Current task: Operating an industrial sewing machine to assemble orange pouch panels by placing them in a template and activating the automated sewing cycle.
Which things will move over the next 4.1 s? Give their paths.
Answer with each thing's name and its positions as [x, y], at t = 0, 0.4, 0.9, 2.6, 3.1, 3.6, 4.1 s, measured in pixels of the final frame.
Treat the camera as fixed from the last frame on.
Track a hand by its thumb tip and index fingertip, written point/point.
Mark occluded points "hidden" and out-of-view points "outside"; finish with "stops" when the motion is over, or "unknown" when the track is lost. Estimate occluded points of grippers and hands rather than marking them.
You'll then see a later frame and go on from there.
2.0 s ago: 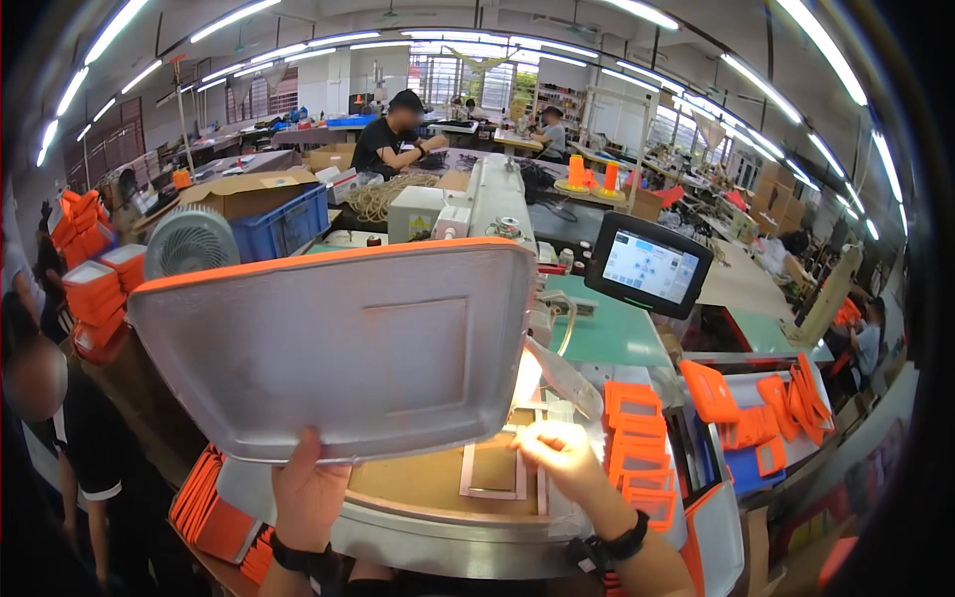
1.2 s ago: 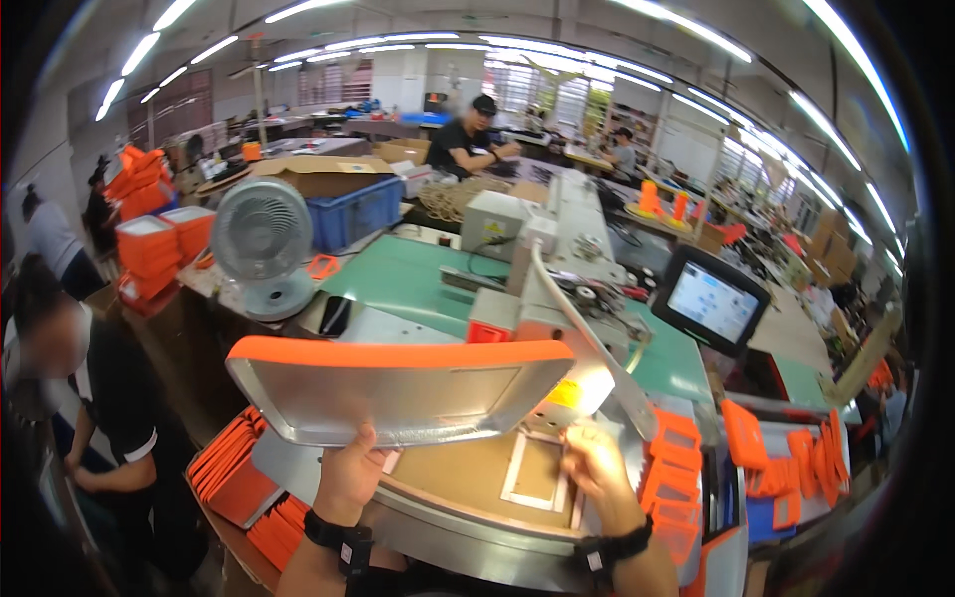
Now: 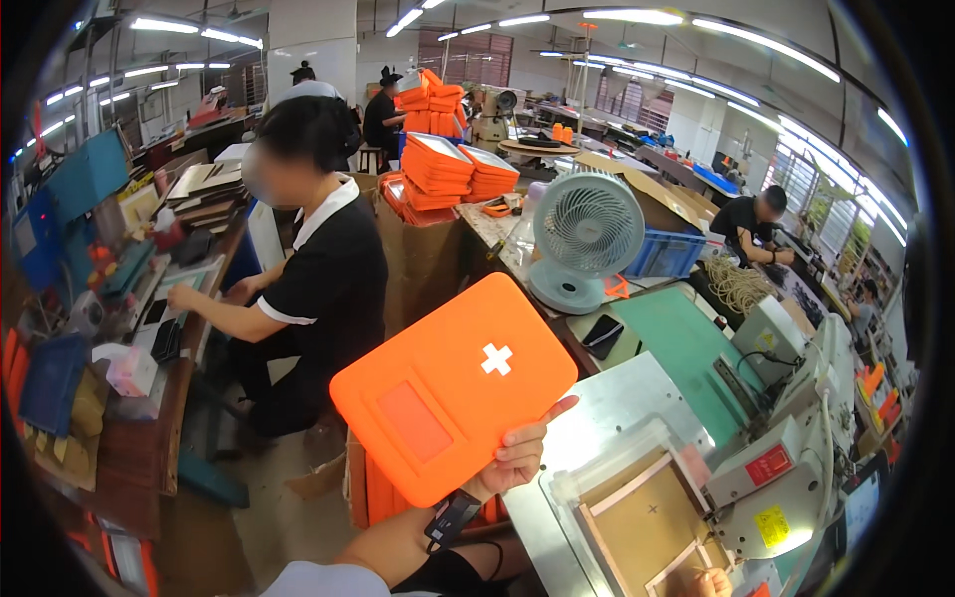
orange pouch panel with silver lining: [452, 388] [453, 393] [458, 394] [411, 477] [489, 490] hidden hidden
left hand: [524, 408]/[566, 400] [524, 410]/[561, 401] [534, 411]/[564, 402] [379, 465]/[362, 433] [488, 531]/[519, 502] [654, 561]/[651, 563] [662, 447]/[669, 447]
right hand: [708, 569]/[700, 575] [711, 566]/[703, 573] [717, 566]/[708, 571] [713, 577]/[706, 585] [673, 587]/[670, 590] outside/[654, 589] unknown

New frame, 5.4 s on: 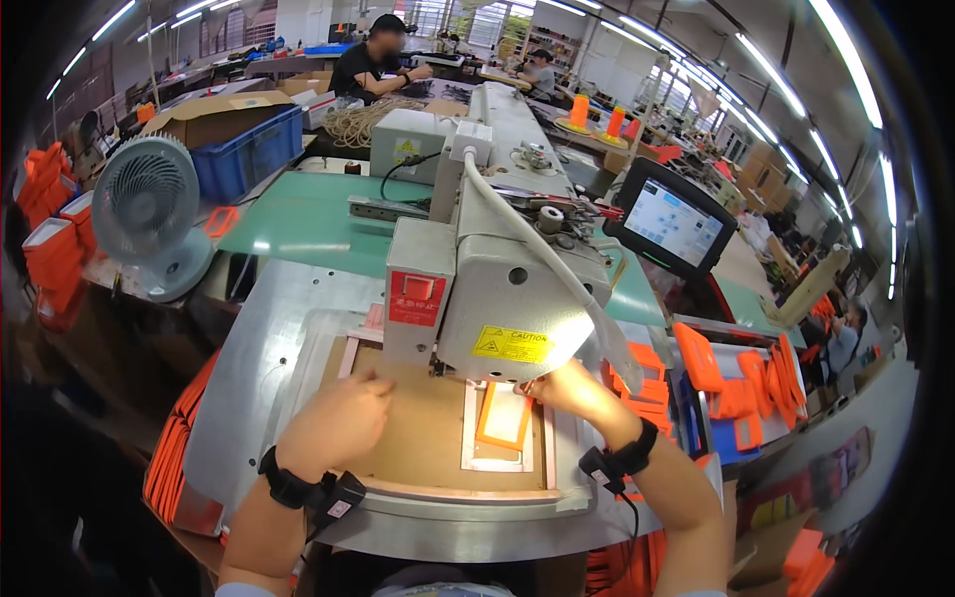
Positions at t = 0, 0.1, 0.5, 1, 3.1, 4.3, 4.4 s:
left hand: [381, 422]/[392, 408] [381, 412]/[384, 395] [444, 451]/[460, 416] [478, 454]/[482, 406] [495, 430]/[493, 423] [453, 456]/[470, 435] [455, 458]/[471, 438]
right hand: [518, 388]/[513, 363] [515, 395]/[507, 367] [507, 409]/[495, 382] [521, 418]/[515, 397] [540, 416]/[537, 379] [523, 443]/[529, 398] [517, 445]/[525, 400]

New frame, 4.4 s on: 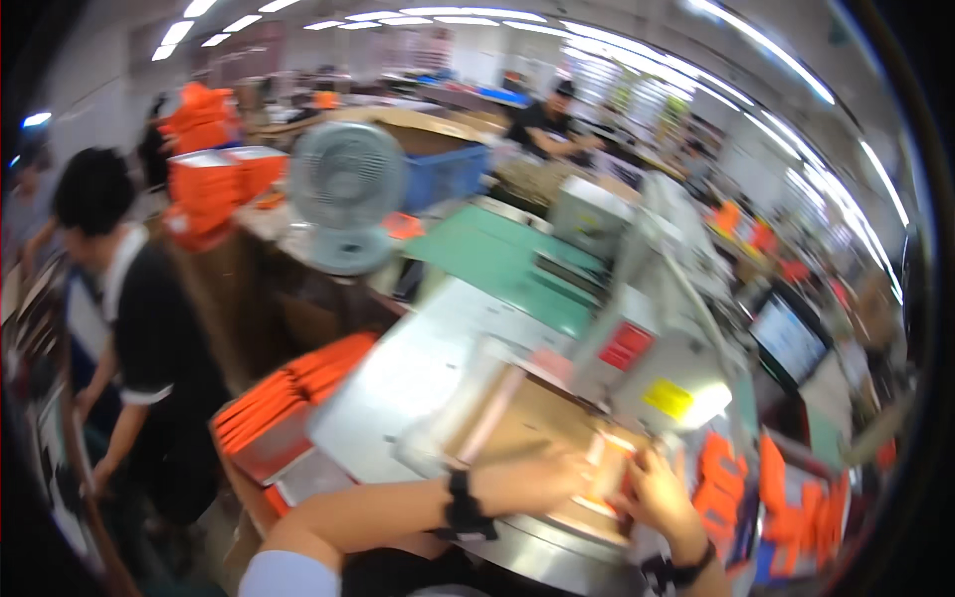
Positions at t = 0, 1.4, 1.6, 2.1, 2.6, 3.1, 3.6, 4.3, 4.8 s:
orange pouch panel with silver lining: hidden outside outside hidden [681, 580] [569, 531] [585, 473] [574, 458] [572, 460]
left hand: [561, 494]/[579, 483] [504, 497]/[525, 472] [502, 494]/[519, 470] [497, 494]/[515, 471] outside/[605, 573] [469, 574]/[468, 551] [501, 497]/[498, 479] [482, 484]/[502, 477] [480, 480]/[503, 476]
right hand: [609, 502]/[629, 466] outside outside unknown

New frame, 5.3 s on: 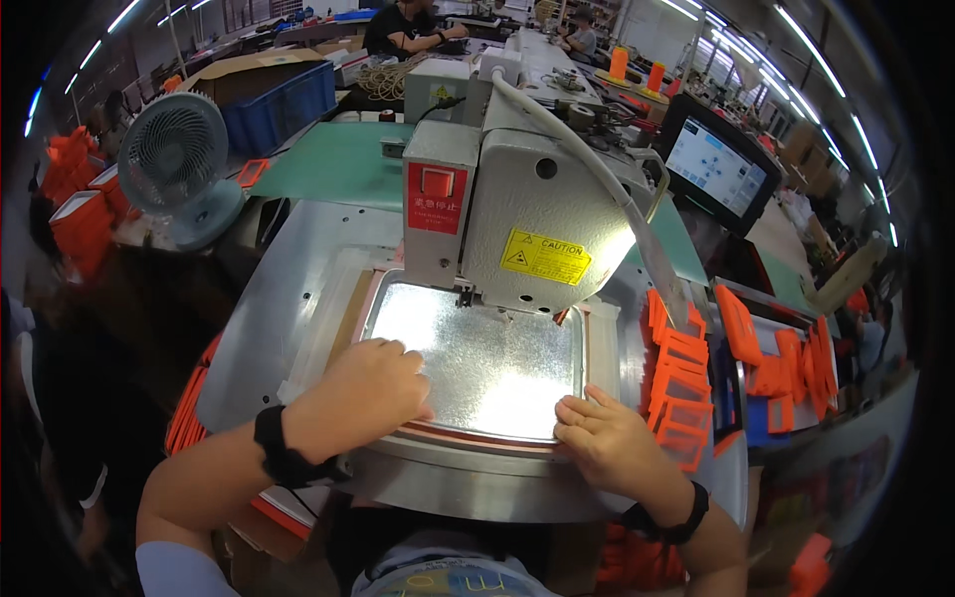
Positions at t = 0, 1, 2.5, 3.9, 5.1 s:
left hand: [417, 423]/[411, 395] [467, 438]/[478, 357] [475, 446]/[497, 383] [475, 449]/[495, 382] [447, 434]/[474, 369]
right hand: [566, 446]/[564, 434] [562, 449]/[564, 442] [571, 422]/[577, 342] [568, 435]/[573, 339] [549, 423]/[558, 348]

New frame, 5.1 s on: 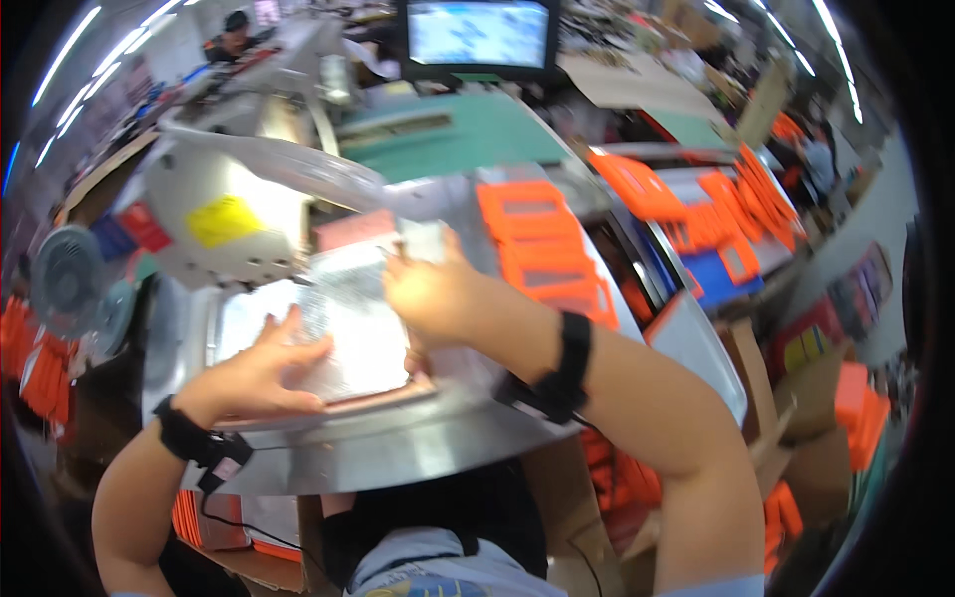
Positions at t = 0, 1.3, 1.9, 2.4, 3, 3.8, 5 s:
orange pouch panel with silver lining: [321, 331] [316, 350] [293, 351] [286, 336] [277, 311] [313, 329] [320, 342]
left hand: [317, 415]/[328, 345] [345, 417]/[353, 349] [321, 427]/[331, 359] [306, 401]/[315, 339] [299, 360]/[300, 313] [336, 339]/[342, 313] [279, 371]/[251, 334]
right hand: [422, 369]/[400, 291] [445, 380]/[413, 284] [413, 388]/[392, 294] [399, 368]/[393, 294] [395, 305]/[368, 255] [391, 281]/[382, 250] [419, 357]/[421, 275]

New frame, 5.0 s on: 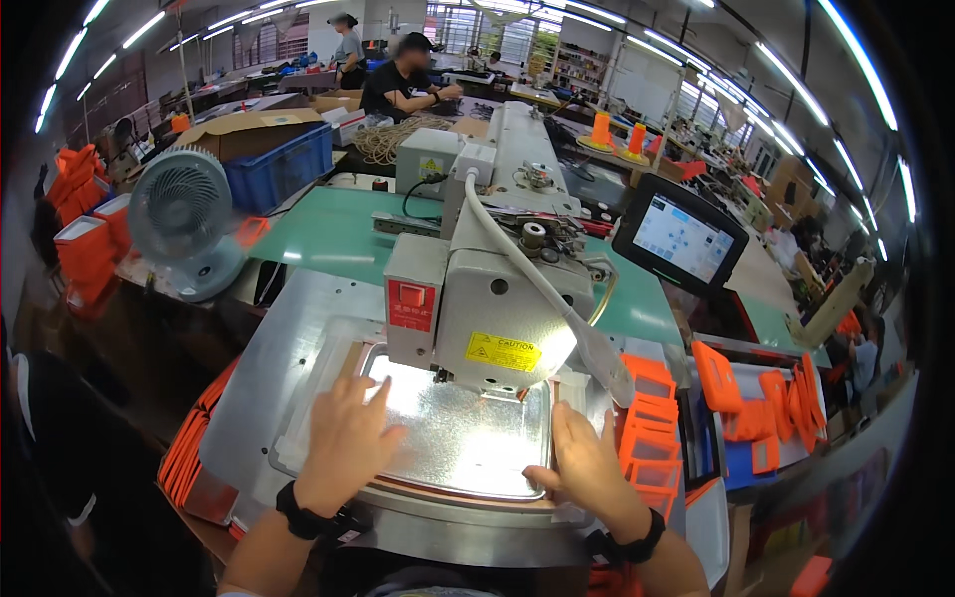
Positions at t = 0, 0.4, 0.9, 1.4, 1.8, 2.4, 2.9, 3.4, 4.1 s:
red-handled thread snips: [555, 222] [555, 222] [555, 222] [555, 222] [543, 211] [568, 528] [518, 496] [495, 475] [484, 482]
left hand: [409, 440]/[390, 394] [351, 410]/[344, 403] [341, 404]/[338, 402] [363, 441]/[359, 411] [435, 491]/[434, 481] [437, 472]/[434, 467] [441, 452]/[429, 448] stops
right hand: [528, 471]/[557, 410] [536, 455]/[552, 420] [532, 453]/[538, 408] [638, 375]/[640, 361] [549, 205]/[553, 200] [570, 539]/[572, 523] [524, 510]/[533, 501] [498, 478]/[514, 483] [488, 501]/[497, 492]

